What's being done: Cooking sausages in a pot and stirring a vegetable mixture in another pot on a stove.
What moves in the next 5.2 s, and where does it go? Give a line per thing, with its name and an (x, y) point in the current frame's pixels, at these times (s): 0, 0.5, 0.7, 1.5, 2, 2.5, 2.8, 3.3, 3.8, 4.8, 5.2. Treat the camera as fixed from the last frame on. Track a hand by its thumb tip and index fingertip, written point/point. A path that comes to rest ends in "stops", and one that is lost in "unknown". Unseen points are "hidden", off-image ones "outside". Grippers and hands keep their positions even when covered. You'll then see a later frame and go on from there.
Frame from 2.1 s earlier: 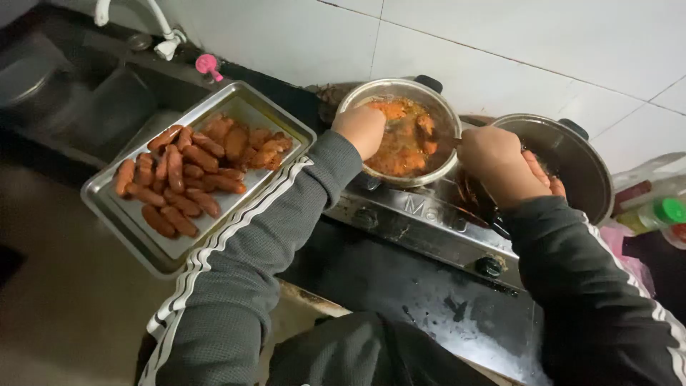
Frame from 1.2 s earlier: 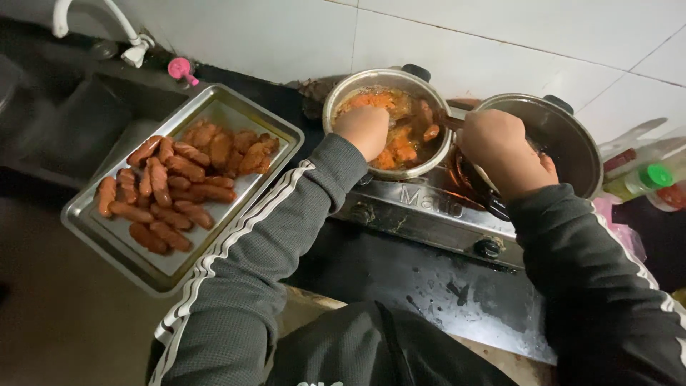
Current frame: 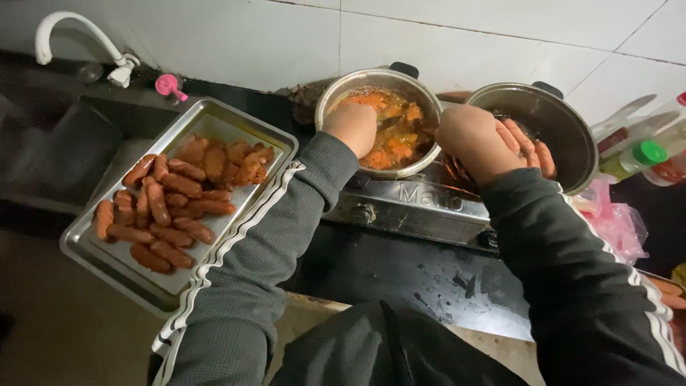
knife with wooden handle: (385, 123) (353, 123) (349, 121) (340, 119) (336, 128) (341, 132) hidden hidden hidden (338, 126) (339, 127)
metal tongs: (431, 130) (410, 141) (405, 141) (405, 141) (404, 139) (405, 139) (409, 136) (398, 146) (392, 125) (388, 122) (398, 111)
left hand: (365, 129)/(361, 137) (338, 119)/(326, 131) (318, 108)/(323, 123) (320, 96)/(320, 105) (326, 110)/(312, 113) (337, 101)/(334, 108) (348, 97)/(343, 97) (345, 103)/(340, 102) (336, 101)/(332, 108) (333, 102)/(329, 101) (334, 101)/(327, 103)
right hand: (435, 128)/(445, 128) (406, 140)/(429, 132) (397, 145)/(421, 131) (406, 130)/(415, 123) (405, 128)/(414, 122) (400, 142)/(414, 114) (395, 151)/(427, 120) (407, 142)/(420, 143) (399, 124)/(413, 120) (393, 119)/(411, 118) (403, 111)/(425, 115)

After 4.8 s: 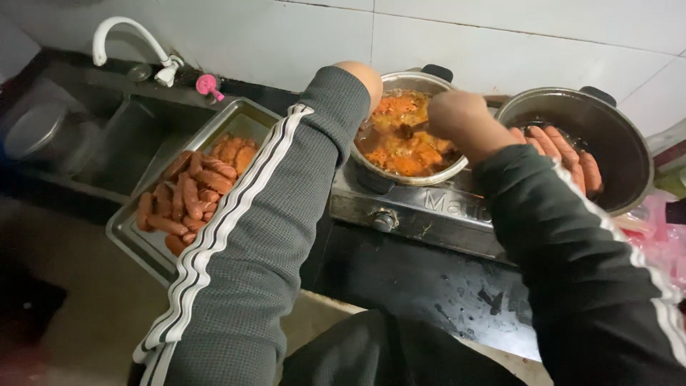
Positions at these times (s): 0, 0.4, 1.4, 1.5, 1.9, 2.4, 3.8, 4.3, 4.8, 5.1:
knife with wooden handle: (366, 131) (366, 132) (366, 129) (365, 130) (356, 133) (363, 129) (564, 141) (548, 133) (549, 127) (553, 120)
metal tongs: (417, 128) (428, 116) (458, 123) (470, 120) (584, 164) (619, 156) (573, 170) (574, 174) (574, 177) (614, 170)
left hand: (361, 107)/(358, 105) (362, 105)/(356, 107) (360, 108)/(352, 107) (357, 111)/(351, 114) (351, 125)/(341, 130) (348, 120)/(348, 117) (540, 157)/(535, 137) (511, 154)/(504, 134) (513, 149)/(505, 130) (512, 150)/(501, 128)
right hand: (422, 125)/(441, 124) (433, 117)/(457, 121) (467, 122)/(480, 118) (445, 124)/(489, 119) (602, 173)/(616, 180) (609, 152)/(639, 168) (592, 181)/(590, 173) (590, 188)/(590, 176) (590, 192)/(591, 180) (630, 187)/(630, 176)

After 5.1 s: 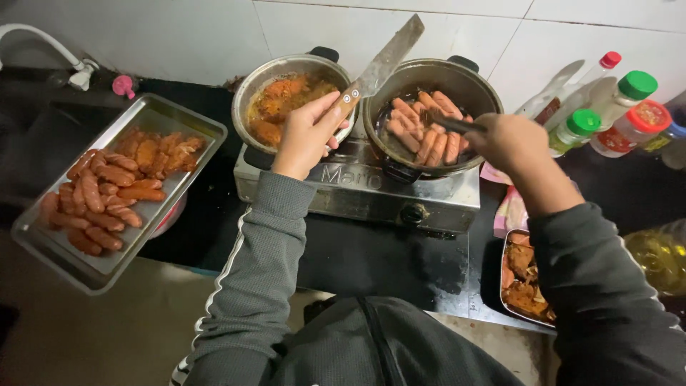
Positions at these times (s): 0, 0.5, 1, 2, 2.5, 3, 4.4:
knife with wooden handle: (371, 79) (365, 79) (419, 84) (328, 77) (274, 77) (257, 64) (319, 61)
metal tongs: (457, 124) (514, 134) (628, 295) (436, 127) (432, 110) (453, 110) (462, 111)
left hand: (338, 110)/(335, 92) (334, 118)/(330, 96) (387, 109)/(388, 91) (298, 122)/(294, 101) (247, 123)/(245, 103) (227, 112)/(228, 91) (297, 117)/(288, 94)
right hand: (466, 137)/(474, 128) (550, 166)/(546, 153) (645, 325)/(637, 327) (444, 135)/(451, 130) (440, 117)/(452, 116) (455, 115)/(472, 120) (475, 116)/(484, 116)

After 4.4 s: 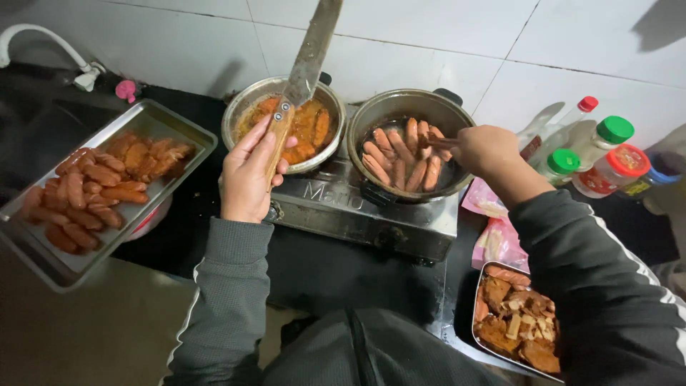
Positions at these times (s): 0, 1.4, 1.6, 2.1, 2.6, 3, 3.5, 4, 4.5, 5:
knife with wooden handle: (299, 86) (286, 84) (290, 84) (285, 92) (271, 98) (270, 99) (272, 102) (254, 101) (223, 131) (227, 133)
metal tongs: (443, 143) (442, 156) (442, 161) (429, 149) (403, 151) (400, 156) (423, 149) (394, 140) (318, 136) (302, 137)
left hand: (273, 136)/(268, 113) (259, 132)/(256, 111) (261, 135)/(259, 113) (260, 141)/(257, 119) (245, 146)/(243, 127) (244, 148)/(240, 129) (248, 149)/(245, 130) (237, 149)/(235, 131) (203, 145)/(209, 133) (212, 130)/(220, 128)
right hand: (454, 148)/(463, 149) (453, 161)/(470, 161) (456, 161)/(473, 163) (440, 151)/(453, 151) (416, 156)/(425, 158) (415, 159)/(424, 156) (439, 160)/(449, 151) (416, 162)/(414, 138) (326, 140)/(338, 131) (306, 134)/(322, 119)

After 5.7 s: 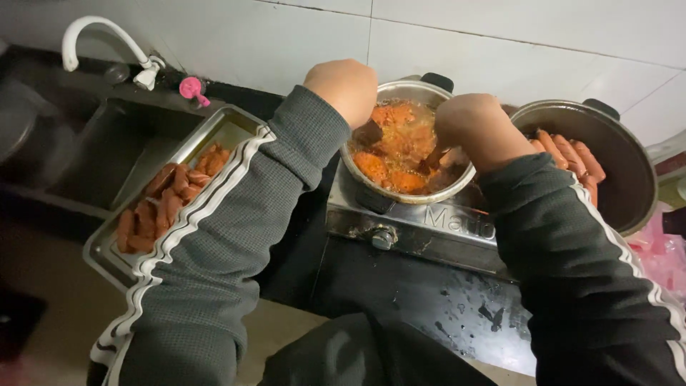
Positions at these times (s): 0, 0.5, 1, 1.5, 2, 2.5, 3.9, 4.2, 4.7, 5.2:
knife with wooden handle: (367, 129) (363, 131) (376, 124) (395, 128) (375, 105) (370, 117) (372, 138) (378, 149) (390, 150) (386, 153)
metal tongs: (434, 159) (436, 154) (437, 156) (437, 155) (436, 156) (436, 155) (462, 143) (475, 144) (481, 143) (470, 155)
left hand: (349, 100)/(351, 114) (358, 108)/(350, 111) (365, 98)/(358, 110) (386, 114)/(376, 118) (360, 87)/(353, 96) (354, 108)/(353, 116) (355, 138)/(357, 127) (361, 152)/(363, 144) (374, 148)/(377, 140) (368, 156)/(370, 148)
right hand: (420, 172)/(449, 131) (429, 165)/(452, 133) (433, 160)/(455, 134) (438, 157)/(452, 137) (426, 165)/(447, 127) (426, 165)/(451, 135) (462, 150)/(501, 147) (475, 146)/(504, 155) (488, 137)/(503, 149) (473, 155)/(487, 163)

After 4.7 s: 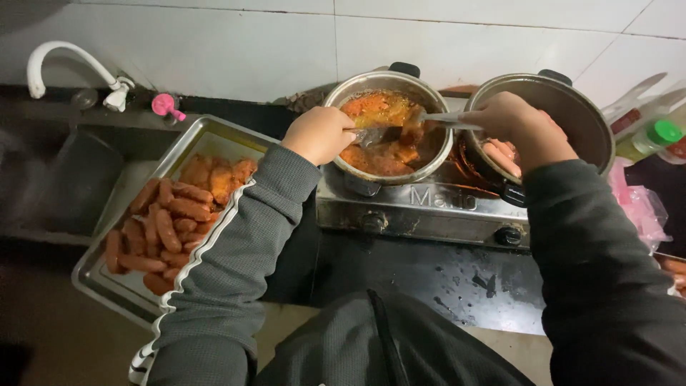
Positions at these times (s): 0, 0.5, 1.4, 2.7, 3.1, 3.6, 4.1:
metal tongs: (452, 120) (444, 132) (415, 128) (414, 135) (413, 136) (418, 135) (421, 138)
left hand: (354, 133)/(355, 126) (349, 141)/(349, 135) (343, 151)/(340, 132) (359, 144)/(357, 129) (347, 146)/(346, 135) (347, 150)/(344, 141) (346, 155)/(343, 147)
right hand: (458, 113)/(474, 123) (447, 132)/(461, 138) (428, 136)/(436, 133) (428, 150)/(434, 149) (426, 146)/(434, 145) (440, 146)/(446, 145) (435, 146)/(440, 142)

